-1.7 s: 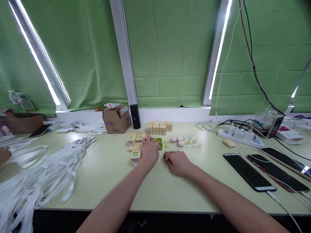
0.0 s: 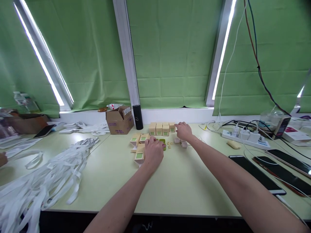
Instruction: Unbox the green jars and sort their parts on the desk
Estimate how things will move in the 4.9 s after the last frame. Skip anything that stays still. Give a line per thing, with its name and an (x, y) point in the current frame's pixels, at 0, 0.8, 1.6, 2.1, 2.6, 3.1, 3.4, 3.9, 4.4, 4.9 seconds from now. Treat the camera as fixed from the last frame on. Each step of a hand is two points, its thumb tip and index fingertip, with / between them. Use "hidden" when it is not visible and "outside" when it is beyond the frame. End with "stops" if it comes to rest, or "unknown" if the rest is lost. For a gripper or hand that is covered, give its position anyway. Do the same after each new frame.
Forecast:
small tan carton with green label: (178, 127) (172, 127) (177, 153) (176, 153) (176, 154) (176, 154) (176, 153) (175, 145) (173, 144) (175, 146)
left hand: (164, 145)/(164, 149) (164, 145)/(165, 148) (172, 156)/(175, 143) (168, 158)/(175, 144) (163, 155)/(171, 143) (166, 154)/(171, 141) (177, 159)/(173, 147) (176, 151)/(172, 141) (169, 148)/(172, 143) (171, 151)/(176, 145)
right hand: (178, 131)/(175, 127) (175, 130)/(172, 125) (180, 153)/(179, 145) (182, 158)/(179, 144) (188, 152)/(183, 144) (190, 150)/(184, 143) (189, 150)/(183, 143) (187, 144)/(186, 139) (178, 149)/(177, 139) (180, 150)/(179, 140)

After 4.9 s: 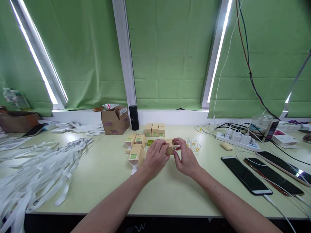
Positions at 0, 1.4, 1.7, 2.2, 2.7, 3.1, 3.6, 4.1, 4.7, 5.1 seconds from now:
green jar lid with gold stem: hidden hidden hidden hidden (170, 146) (169, 146) (172, 147) (177, 144) (181, 147) (173, 160)
clear plastic jar body: hidden hidden hidden hidden hidden hidden hidden (175, 146) (180, 151) (173, 164)
left hand: (165, 152)/(170, 146) (167, 155)/(170, 145) (169, 153)/(168, 143) (170, 152)/(172, 141) (170, 153)/(169, 137) (169, 152)/(167, 137) (169, 154)/(172, 140) (167, 151)/(170, 138) (163, 148)/(166, 135) (167, 151)/(174, 142)
right hand: (174, 151)/(173, 141) (178, 151)/(176, 141) (181, 144)/(184, 136) (185, 142)/(186, 135) (185, 146)/(174, 142) (180, 147)/(176, 144) (173, 148)/(173, 147) (180, 141)/(181, 143) (184, 141)/(184, 143) (170, 152)/(173, 155)

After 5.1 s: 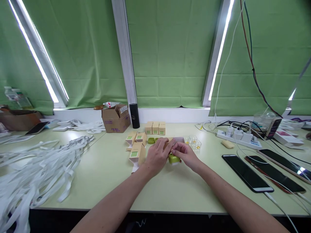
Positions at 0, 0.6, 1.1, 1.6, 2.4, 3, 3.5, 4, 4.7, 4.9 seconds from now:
small tan carton with green label: (170, 143) (163, 137) (161, 136) (160, 137) (164, 138) (169, 132) (167, 137) stops
green jar lid with gold stem: (174, 158) (177, 159) (175, 151) (174, 153) stops
left hand: (167, 149)/(175, 140) (159, 144)/(161, 131) (161, 141)/(157, 129) (158, 136)/(155, 132) (160, 139)/(161, 134) (162, 139)/(161, 132) (166, 142)/(164, 135) stops
right hand: (171, 150)/(174, 152) (178, 156)/(177, 158) (175, 145)/(174, 148) (174, 147)/(172, 150) (175, 146)/(172, 145) (172, 132)/(170, 138) (170, 136)/(169, 139) (170, 138)/(170, 139) (169, 139)/(170, 138) (169, 140)/(170, 138)

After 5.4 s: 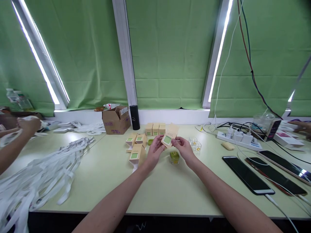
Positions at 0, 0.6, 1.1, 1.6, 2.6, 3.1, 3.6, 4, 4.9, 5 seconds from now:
small tan carton with green label: (168, 139) (170, 137) (171, 137) (170, 139) (169, 141) (169, 142) (157, 127) (121, 139) (125, 160) (125, 160)
left hand: (166, 146)/(165, 137) (165, 152)/(166, 136) (166, 145)/(167, 138) (171, 148)/(166, 139) (167, 143)/(166, 142) (155, 143)/(162, 144) (152, 132)/(152, 130) (118, 141)/(114, 143) (127, 160)/(116, 169) (128, 160)/(117, 168)
right hand: (172, 138)/(171, 140) (174, 137)/(173, 142) (174, 137)/(173, 140) (173, 138)/(171, 140) (172, 140)/(170, 141) (179, 138)/(178, 141) (178, 138)/(176, 141) (178, 138)/(176, 141) (176, 140)/(173, 143) (176, 139)/(174, 144)

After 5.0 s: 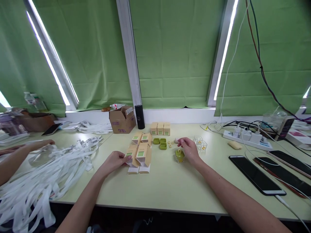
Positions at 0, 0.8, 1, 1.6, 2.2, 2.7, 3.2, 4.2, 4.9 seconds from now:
green jar lid with gold stem: (179, 153) (179, 153) (181, 153) (176, 141) (181, 139) (178, 143) (175, 143) (169, 139) (170, 140)
clear plastic jar body: (179, 159) (179, 159) (180, 158) (176, 146) (180, 144) (181, 145) (182, 145) (193, 144) (192, 145)
white inner jar cup: hidden hidden hidden hidden hidden hidden (179, 144) (173, 140) (174, 141)
left hand: (135, 157)/(124, 165) (173, 155)/(174, 144) (180, 163)/(179, 155) (178, 145)/(173, 143) (172, 139)/(174, 142) (174, 143)/(174, 143) (171, 141)/(172, 142) (168, 136)/(165, 140) (169, 137)/(167, 140)
right hand: (181, 138)/(178, 142) (186, 132)/(183, 133) (185, 137)/(183, 136) (176, 149)/(177, 139) (183, 142)/(182, 139) (177, 149)/(181, 139) (177, 149)/(180, 137) (198, 145)/(195, 146) (198, 147)/(195, 148)

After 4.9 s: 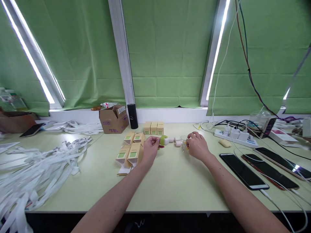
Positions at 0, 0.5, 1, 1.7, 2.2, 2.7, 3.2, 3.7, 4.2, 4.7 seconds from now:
green jar lid with gold stem: (163, 140) (162, 141) (165, 145) (167, 144) (168, 144) (166, 138) (170, 141) (171, 142) (169, 143) (168, 144)
white inner jar cup: (167, 141) (166, 141) (168, 145) (172, 144) (171, 145) (168, 142) (172, 145) (174, 144) (172, 144) (171, 146)
left hand: (162, 137)/(160, 140) (163, 139)/(160, 141) (165, 144)/(163, 144) (165, 141)/(164, 140) (170, 144)/(170, 141) (169, 144)/(164, 137) (168, 148)/(165, 135) (171, 147)/(170, 138) (171, 147)/(170, 138) (169, 147)/(171, 141)
right hand: (191, 147)/(188, 148) (186, 144)/(180, 139) (171, 150)/(169, 137) (169, 149)/(170, 141) (170, 150)/(169, 142) (170, 146)/(172, 138) (171, 145)/(174, 140) (176, 146)/(172, 140) (173, 148)/(169, 140) (172, 148)/(167, 142)

